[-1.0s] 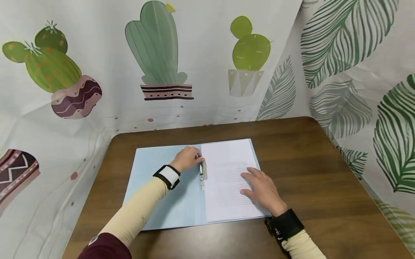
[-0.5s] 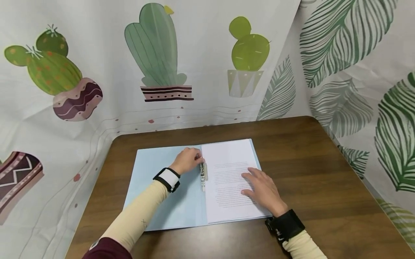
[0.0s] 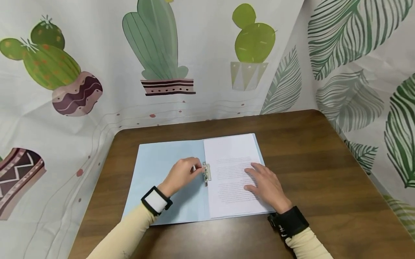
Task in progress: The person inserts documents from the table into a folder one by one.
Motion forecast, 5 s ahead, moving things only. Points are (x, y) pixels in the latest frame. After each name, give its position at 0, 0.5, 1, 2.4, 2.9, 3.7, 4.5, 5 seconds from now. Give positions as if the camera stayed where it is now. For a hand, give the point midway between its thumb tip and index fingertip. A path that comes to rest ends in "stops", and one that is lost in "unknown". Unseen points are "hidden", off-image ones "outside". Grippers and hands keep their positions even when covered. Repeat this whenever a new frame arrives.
light blue folder with metal clip: (199, 180) (199, 180) (199, 180) (199, 180) (199, 180) (200, 180) (197, 177) (216, 177)
left hand: (200, 170) (199, 174) (204, 173) (207, 173) (199, 171) (132, 178) (135, 154) (201, 148)

